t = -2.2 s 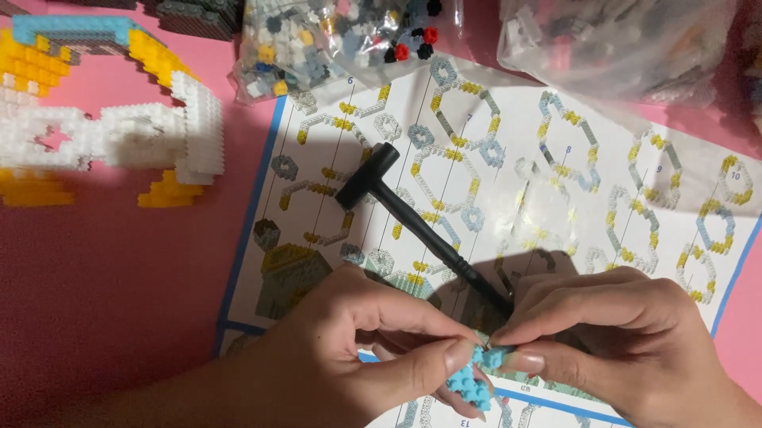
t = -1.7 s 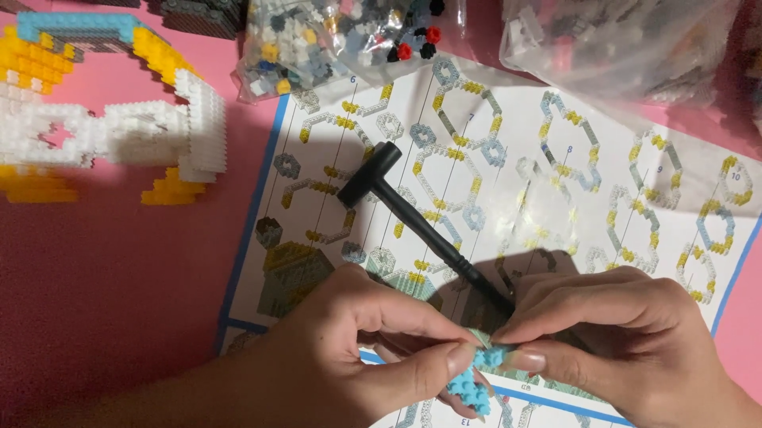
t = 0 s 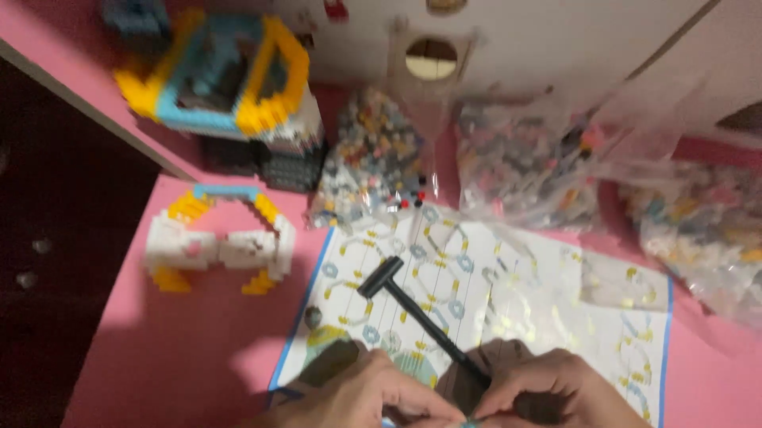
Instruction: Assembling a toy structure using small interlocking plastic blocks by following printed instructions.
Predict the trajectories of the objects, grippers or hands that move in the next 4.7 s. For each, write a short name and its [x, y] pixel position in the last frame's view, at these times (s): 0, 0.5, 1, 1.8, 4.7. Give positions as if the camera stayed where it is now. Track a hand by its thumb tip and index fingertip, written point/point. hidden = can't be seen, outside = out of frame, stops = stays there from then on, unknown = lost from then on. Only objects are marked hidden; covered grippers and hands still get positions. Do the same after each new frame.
small light-blue block piece: [469, 423] [470, 416] [470, 409] [473, 392] [526, 352]
left hand: outside outside outside/[474, 410] [471, 414]/[471, 403] [180, 206]/[183, 213]
right hand: [484, 425]/[477, 422] [507, 408]/[480, 404] [498, 410]/[489, 396] [488, 412]/[479, 387] [568, 345]/[549, 339]

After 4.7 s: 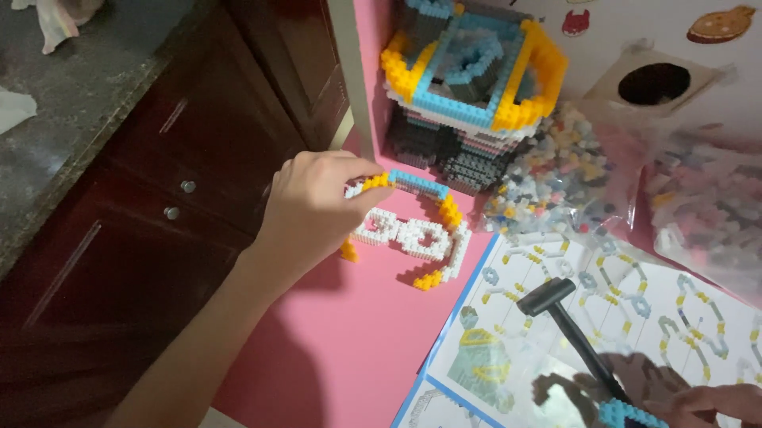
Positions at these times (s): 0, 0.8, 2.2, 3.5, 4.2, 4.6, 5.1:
small light-blue block piece: [625, 415] [608, 419] [607, 409] outside stops
white, yellow and gray block base with two holes: [399, 233] [438, 265] [409, 230] [407, 240] [423, 245] stops
C-shaped blue, yellow and white block layer: [418, 187] [451, 233] [426, 183] [421, 185] [444, 202] [611, 420] outside
shorter blue, yellow and white block arc: [420, 182] [448, 240] [427, 178] [424, 178] [455, 190] [644, 419] outside
left hand: [385, 187]/[374, 192] [408, 231]/[399, 206] [394, 176]/[391, 174] [390, 181]/[383, 166] [392, 198]/[387, 161] [571, 364]/[595, 312] outside
right hand: [687, 424]/[659, 410] [655, 427]/[653, 410] [638, 418]/[630, 401] [456, 232]/[474, 235] [472, 306]/[502, 301] outside outside

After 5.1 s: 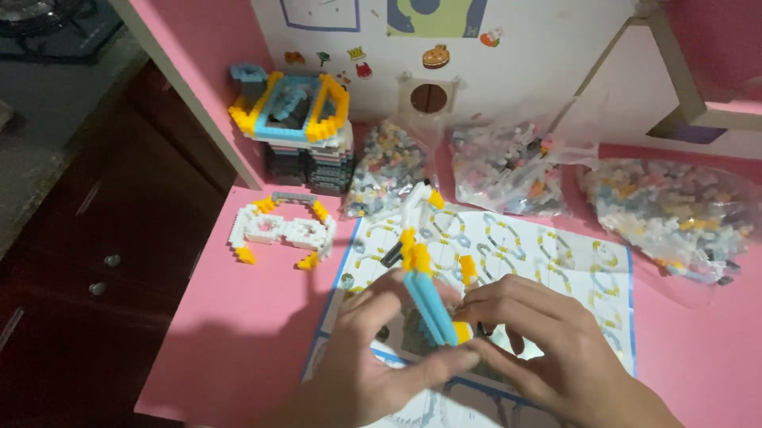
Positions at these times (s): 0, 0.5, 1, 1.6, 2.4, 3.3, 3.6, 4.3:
C-shaped blue, yellow and white block layer: [423, 309] [464, 282] [449, 318] [362, 345] [341, 335] [389, 336] [388, 324] [374, 298]
shorter blue, yellow and white block arc: [437, 307] [478, 283] [463, 317] [370, 337] [349, 330] [397, 332] [397, 320] [382, 296]
left hand: [473, 358]/[453, 301] [494, 322]/[494, 289] [479, 358]/[479, 322] [388, 377]/[395, 350] [383, 367]/[369, 347] [429, 377]/[421, 360] [436, 368]/[432, 354] [425, 350]/[429, 332]
right hand: [470, 349]/[458, 326] [497, 320]/[492, 290] [484, 352]/[480, 325] [421, 369]/[416, 358] [406, 375]/[402, 349] [451, 379]/[443, 355] [452, 379]/[439, 351] [471, 381]/[461, 325]

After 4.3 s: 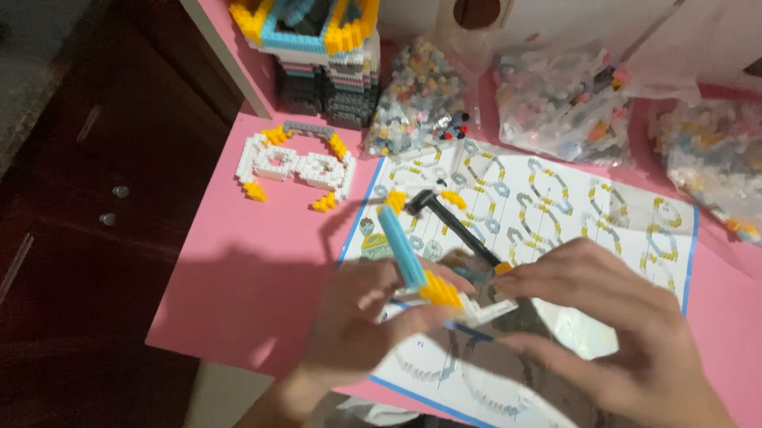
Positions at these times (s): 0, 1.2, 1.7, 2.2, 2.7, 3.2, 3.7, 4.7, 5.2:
C-shaped blue, yellow and white block layer: [398, 248] [454, 174] [507, 140] [503, 133] [506, 143] [501, 142] [534, 146] [511, 151] [494, 150]
shorter blue, yellow and white block arc: [407, 246] [475, 165] [539, 132] [535, 121] [538, 134] [533, 129] [562, 134] [545, 142] [526, 139]
left hand: [454, 310]/[460, 290] [524, 256]/[514, 287] [554, 242]/[549, 214] [552, 231]/[558, 216] [533, 247]/[530, 224] [540, 249]/[518, 244] [530, 255]/[533, 232] [532, 232]/[518, 223] [535, 231]/[507, 226]
right hand: [507, 348]/[501, 286] [531, 294]/[518, 266] [561, 248]/[556, 242] [545, 244]/[553, 228] [539, 243]/[540, 222] [533, 247]/[535, 230] [542, 240]/[543, 235] [527, 244]/[527, 233] [536, 236]/[528, 235]

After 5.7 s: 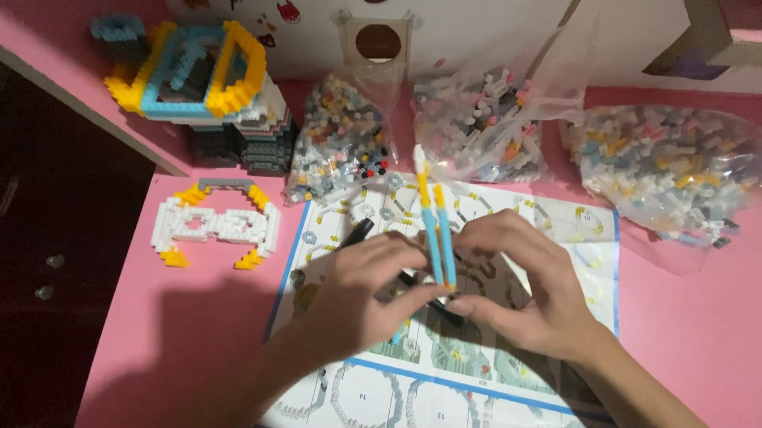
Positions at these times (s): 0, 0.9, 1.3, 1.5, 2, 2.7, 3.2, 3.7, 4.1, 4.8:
white, yellow and gray block base with two holes: [215, 225] [215, 225] [215, 225] [215, 225] [215, 225] [215, 225] [206, 236] [218, 293] [209, 287] [209, 287]
C-shaped blue, yellow and white block layer: [432, 244] [409, 223] [372, 171] [380, 165] [403, 196] [453, 241] stops
shorter blue, yellow and white block arc: [448, 247] [529, 238] [587, 191] [588, 182] [601, 199] [553, 228] [506, 257] [249, 255] [169, 257] [116, 229]
left hand: [450, 294]/[433, 271] [427, 260]/[407, 254] [379, 224]/[390, 204] [353, 196]/[376, 233] [355, 195]/[332, 254] [223, 274]/[171, 198] [199, 285]/[153, 200] [222, 350]/[160, 282] [227, 358]/[156, 270] [128, 249]/[148, 228]
right hand: [450, 305]/[457, 246] [479, 264]/[485, 250] [555, 234]/[534, 215] [608, 214]/[574, 249] [627, 202]/[586, 235] [585, 212]/[571, 287] [539, 225]/[541, 279] [303, 267]/[364, 281] [213, 245]/[268, 268] [177, 209]/[242, 229]

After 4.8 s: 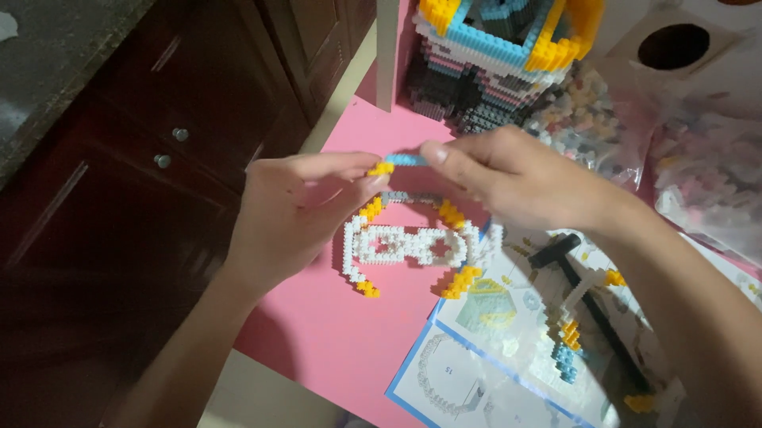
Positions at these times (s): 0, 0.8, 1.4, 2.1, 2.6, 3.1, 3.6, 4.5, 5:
white, yellow and gray block base with two holes: [408, 246] [408, 246] [408, 246] [408, 246] [408, 246] [408, 246] [408, 246] [360, 277] [399, 262]
shorter blue, yellow and white block arc: [411, 159] [437, 180] [410, 192] [401, 191] [398, 192] [411, 194] [411, 194] [399, 200] [394, 203]
left hand: [377, 180]/[381, 161] [364, 201]/[363, 215] [346, 205]/[359, 214] [346, 209]/[351, 232] [359, 212]/[368, 200] [421, 318]/[392, 186] [393, 325]/[335, 196] [388, 312]/[313, 190] [389, 310]/[339, 209]
right hand: [428, 154]/[480, 201] [444, 196]/[448, 192] [420, 198]/[398, 177] [411, 200]/[398, 179] [411, 203]/[419, 168] [463, 318]/[475, 199] [414, 291]/[407, 221] [367, 267]/[375, 275] [379, 238]/[369, 199]

